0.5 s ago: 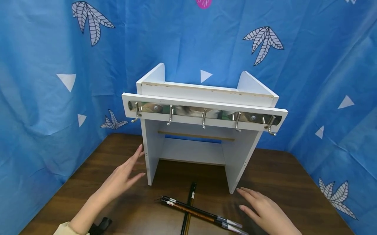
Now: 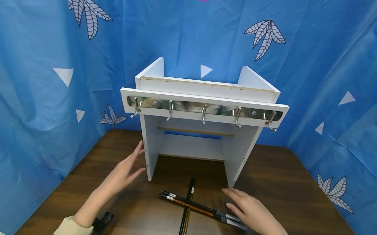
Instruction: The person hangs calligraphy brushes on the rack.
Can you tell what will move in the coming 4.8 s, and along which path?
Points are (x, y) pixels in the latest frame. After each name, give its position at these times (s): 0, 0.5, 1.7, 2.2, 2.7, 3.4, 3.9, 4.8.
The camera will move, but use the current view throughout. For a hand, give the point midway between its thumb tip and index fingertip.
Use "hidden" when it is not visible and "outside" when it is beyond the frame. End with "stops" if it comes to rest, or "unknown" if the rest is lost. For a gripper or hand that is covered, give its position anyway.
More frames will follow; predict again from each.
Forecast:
right hand: (224, 200) (208, 210) (203, 210) (202, 209) (198, 213) (201, 211) stops

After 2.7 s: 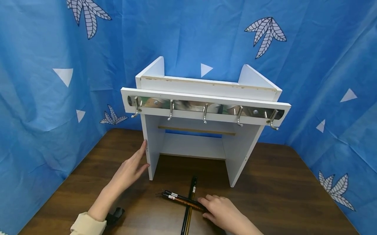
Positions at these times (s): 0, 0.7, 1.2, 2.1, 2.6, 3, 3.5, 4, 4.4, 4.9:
black calligraphy brush with clear cap: (201, 205) (202, 206) (202, 207) (202, 205) (204, 200) (206, 194) (208, 187) (214, 181) (219, 173) (222, 172)
right hand: (200, 212) (203, 210) (204, 210) (205, 209) (204, 202) (206, 197) (210, 191) (216, 186) (220, 179) (222, 177)

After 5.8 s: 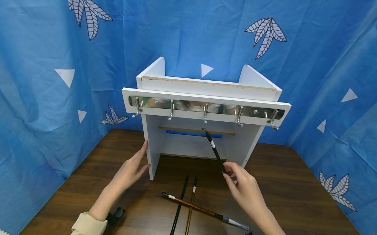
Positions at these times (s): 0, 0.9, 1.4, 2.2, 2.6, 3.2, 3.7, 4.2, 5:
black calligraphy brush with clear cap: (223, 167) (232, 162) (232, 162) (232, 163) (231, 166) (228, 173) (228, 177) (230, 182) (233, 184)
right hand: (225, 173) (230, 172) (230, 174) (230, 175) (228, 178) (225, 184) (225, 187) (227, 192) (230, 199)

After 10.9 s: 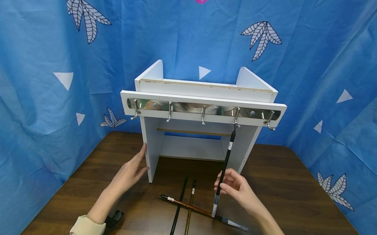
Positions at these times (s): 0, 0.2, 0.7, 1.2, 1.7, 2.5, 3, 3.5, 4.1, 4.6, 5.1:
black calligraphy brush with clear cap: (223, 172) (224, 170) (224, 165) (225, 163) stops
right hand: (220, 183) (220, 182) (217, 180) (217, 181) (221, 187) (214, 204) (203, 212) (198, 214) (200, 216) (200, 217) (201, 219)

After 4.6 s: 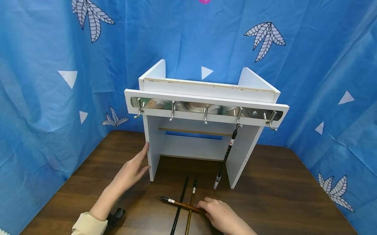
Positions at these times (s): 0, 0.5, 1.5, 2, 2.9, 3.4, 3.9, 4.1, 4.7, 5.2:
reddish-brown calligraphy brush with clear cap: (201, 211) (202, 212) (202, 211) (202, 210) (202, 209) (204, 207) (206, 205) (208, 204) (213, 197) (215, 194)
right hand: (201, 216) (202, 218) (202, 216) (202, 217) (201, 213) (202, 212) (203, 208) (204, 206) (210, 199) (212, 197)

